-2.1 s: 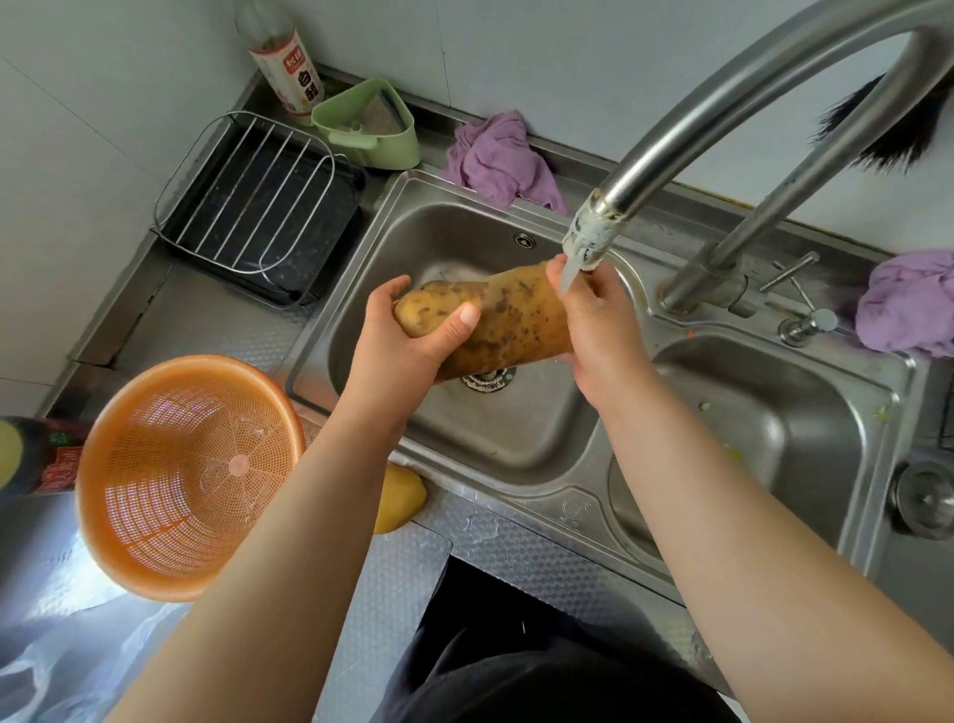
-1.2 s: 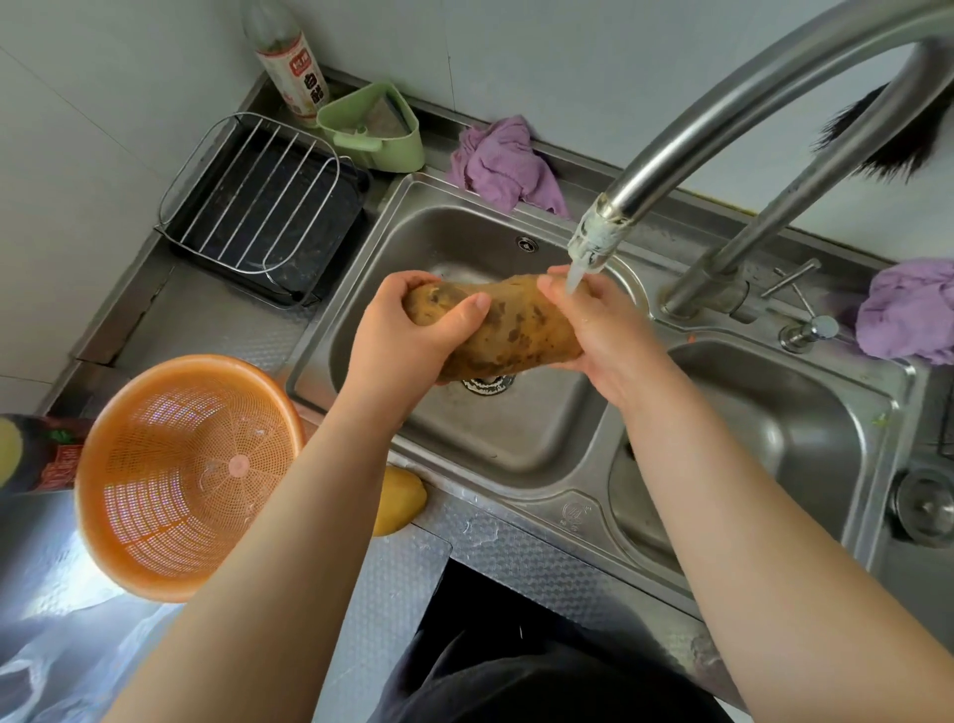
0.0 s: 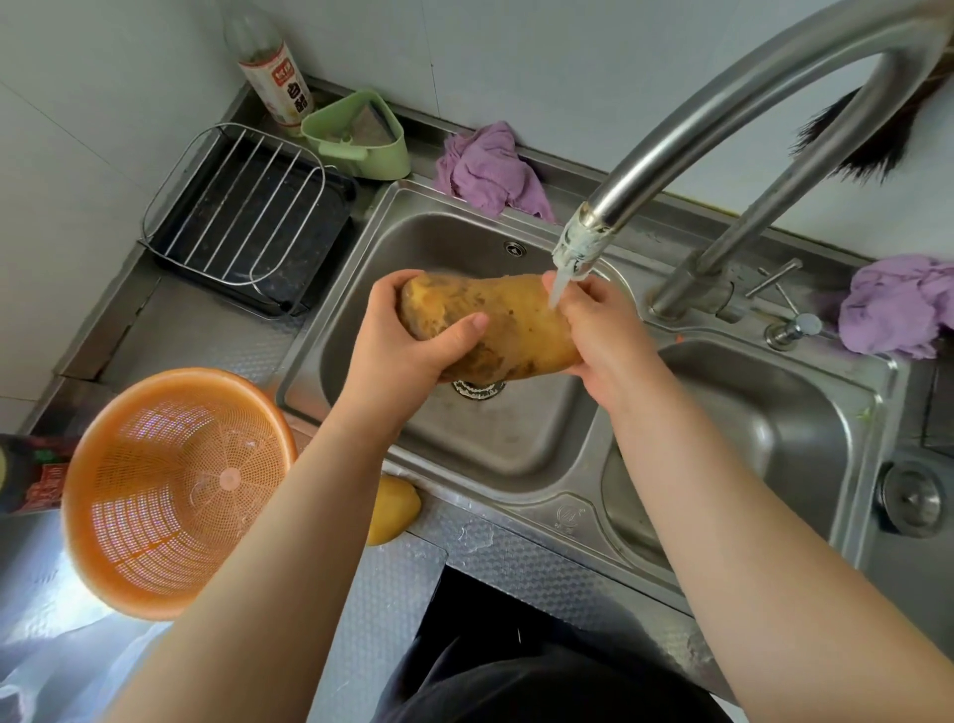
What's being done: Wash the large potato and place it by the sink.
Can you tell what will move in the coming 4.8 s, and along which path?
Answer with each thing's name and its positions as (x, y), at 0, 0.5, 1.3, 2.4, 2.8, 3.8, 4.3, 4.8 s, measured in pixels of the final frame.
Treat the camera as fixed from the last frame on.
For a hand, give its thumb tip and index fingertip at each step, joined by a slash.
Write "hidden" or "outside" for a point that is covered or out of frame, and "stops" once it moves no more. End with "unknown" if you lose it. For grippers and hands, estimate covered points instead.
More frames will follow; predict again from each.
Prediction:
large oblong potato: (495, 325) (486, 324) (486, 334) (494, 330) (489, 328) (485, 321) (491, 319) (462, 309)
left hand: (483, 316)/(425, 274) (473, 324)/(412, 270) (461, 312)/(419, 296) (473, 326)/(423, 285) (457, 303)/(418, 290) (453, 299)/(414, 285) (472, 317)/(424, 284) (380, 271)/(401, 282)
right hand: (535, 276)/(538, 275) (518, 270)/(519, 274) (514, 280)/(535, 276) (577, 278)/(544, 270) (522, 287)/(538, 269) (566, 279)/(548, 270) (527, 268)/(543, 269) (535, 297)/(522, 264)

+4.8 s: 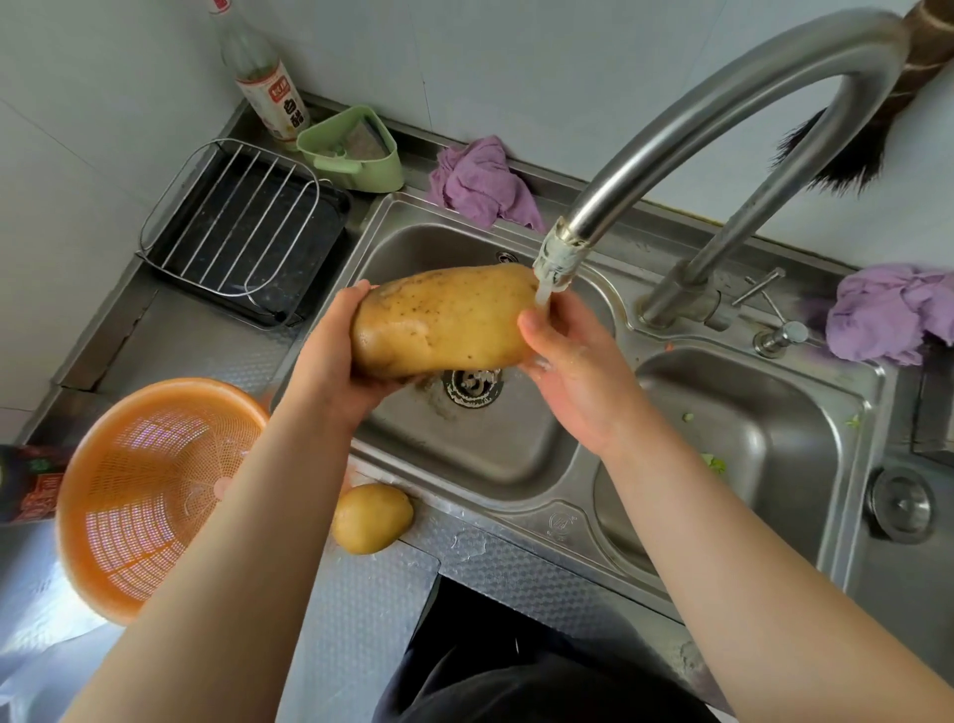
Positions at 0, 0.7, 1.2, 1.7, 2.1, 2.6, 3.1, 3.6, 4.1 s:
large oblong potato: (450, 319) (455, 335) (459, 342) (514, 346) (575, 354) (597, 360) (587, 356) (582, 355) (582, 349)
left hand: (370, 282)/(391, 293) (379, 310)/(399, 321) (386, 311)/(401, 320) (428, 295)/(450, 281) (529, 299)/(521, 303) (530, 299)/(544, 295) (518, 292)/(525, 295) (536, 284)/(522, 294) (547, 290)/(525, 293)
right hand: (519, 308)/(509, 275) (513, 290)/(496, 277) (524, 308)/(503, 298) (551, 309)/(555, 307) (606, 335)/(644, 306) (636, 343)/(670, 310) (627, 343)/(662, 307) (618, 341)/(653, 307) (605, 338)/(644, 291)

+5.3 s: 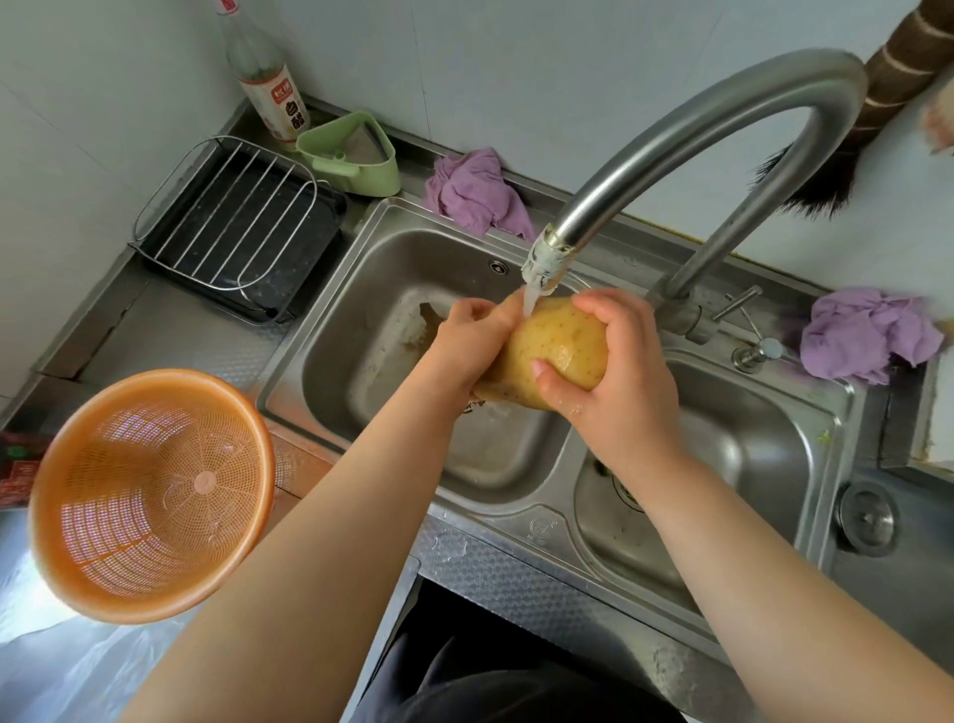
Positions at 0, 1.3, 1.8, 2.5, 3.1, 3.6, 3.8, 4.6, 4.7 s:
large oblong potato: (547, 352) (565, 341) (557, 337) (546, 325) (574, 340) (573, 336) (590, 332) (584, 333) (580, 334)
left hand: (544, 284)/(505, 308) (510, 289)/(512, 274) (532, 291)/(483, 264) (473, 274)/(470, 255) (530, 273)/(524, 251) (477, 279)/(496, 277) (577, 306)/(514, 257) (561, 340)/(519, 262) (563, 346)/(516, 263)
right hand: (535, 360)/(578, 296) (606, 321)/(632, 306) (596, 307)/(607, 316) (585, 294)/(600, 302) (627, 319)/(588, 357) (588, 354)/(630, 293) (645, 307)/(651, 300) (651, 288)/(627, 330) (647, 290)/(624, 335)

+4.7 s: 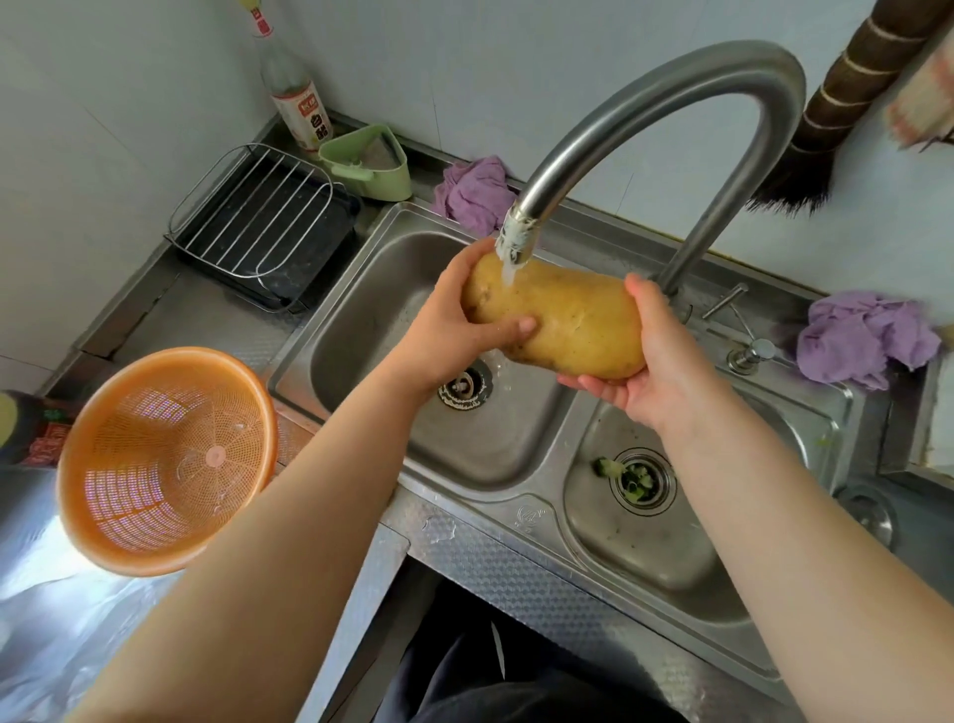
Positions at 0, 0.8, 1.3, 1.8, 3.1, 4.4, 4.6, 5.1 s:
large oblong potato: (558, 316) (570, 330) (557, 320) (572, 321) (528, 320) (524, 314) (533, 305) (529, 316)
left hand: (538, 324)/(501, 250) (504, 295)/(515, 260) (499, 269)/(521, 248) (516, 257)/(532, 249) (483, 265)/(462, 246) (449, 264)/(435, 247) (536, 272)/(442, 245) (476, 239)/(475, 236)
right hand: (620, 274)/(601, 319) (619, 302)/(614, 321) (606, 284)/(605, 312) (618, 285)/(616, 315) (548, 296)/(580, 292) (534, 293)/(572, 280) (550, 286)/(584, 272) (587, 290)/(567, 312)

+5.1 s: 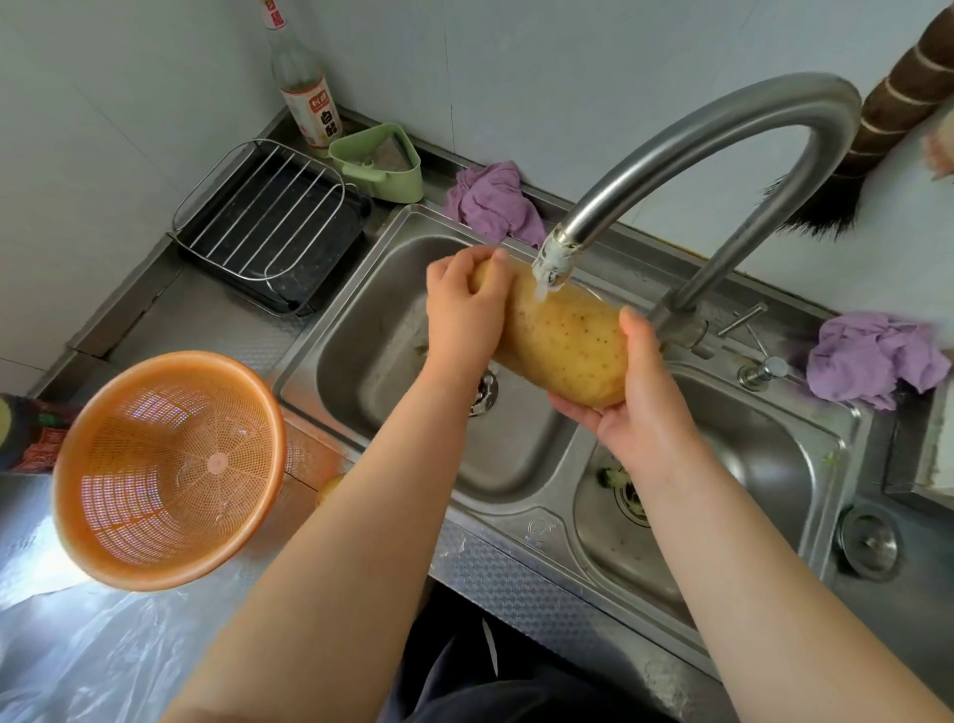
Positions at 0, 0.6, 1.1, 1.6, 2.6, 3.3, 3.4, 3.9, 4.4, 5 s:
large oblong potato: (555, 334) (570, 336) (581, 333) (576, 323) (572, 357) (533, 336) (525, 331) (520, 321) (557, 310) (559, 321)
left hand: (504, 254)/(500, 250) (510, 265)/(530, 257) (558, 275)/(547, 241) (564, 336)/(520, 238) (531, 276)/(554, 283) (454, 256)/(485, 272) (428, 257)/(465, 293) (427, 278)/(441, 308) (552, 315)/(503, 222) (537, 243)/(535, 214)
right hand: (617, 310)/(592, 330) (640, 306)/(599, 340) (646, 317)/(587, 341) (637, 300)/(592, 326) (616, 349)/(563, 369) (599, 325)/(557, 351) (596, 306)/(577, 323) (544, 316)/(580, 278) (624, 285)/(571, 350) (609, 320)/(543, 399)

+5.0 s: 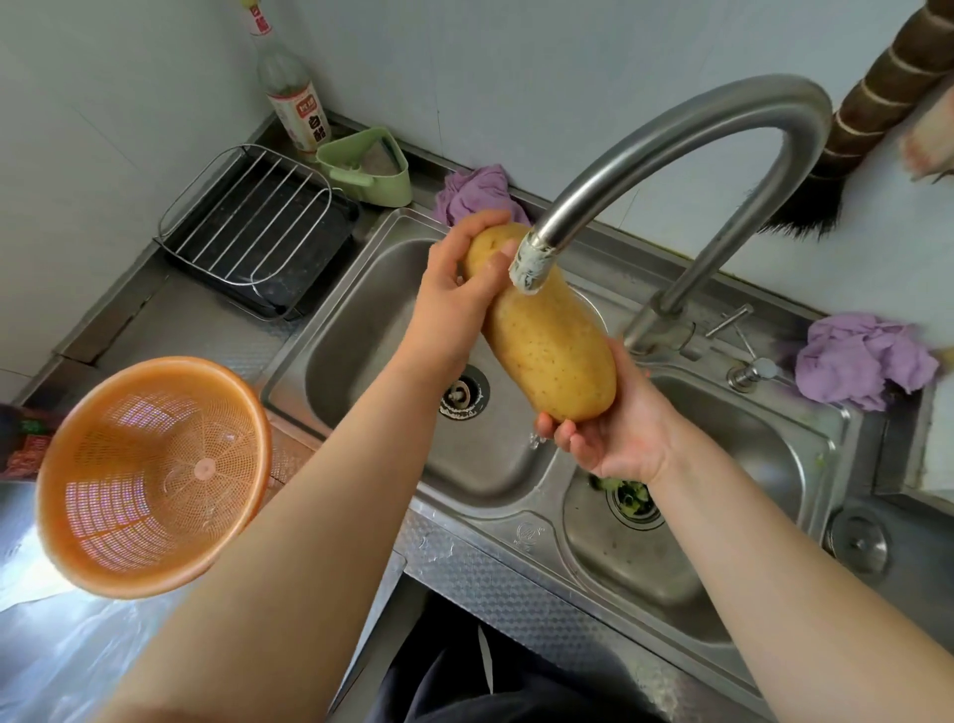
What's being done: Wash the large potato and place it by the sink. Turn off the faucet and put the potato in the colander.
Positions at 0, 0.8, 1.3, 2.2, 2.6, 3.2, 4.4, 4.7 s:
large oblong potato: (541, 323) (486, 421) (444, 492) (396, 519) (403, 527) stops
small round potato: hidden (363, 520) (350, 516) (274, 503) (274, 503) (274, 503) hidden hidden
left hand: (516, 246)/(514, 217) (470, 347)/(447, 346) (378, 528)/(362, 472) (336, 522)/(364, 453) (352, 491)/(397, 448) (456, 400)/(474, 383) (408, 401)/(429, 380) (345, 428)/(374, 402)
right hand: (591, 322)/(525, 402) (504, 426)/(519, 409) (438, 513)/(467, 459) (385, 544)/(414, 476) (457, 479)/(478, 461) (701, 358)/(733, 324) (463, 435)/(467, 415) (354, 577)/(369, 459)

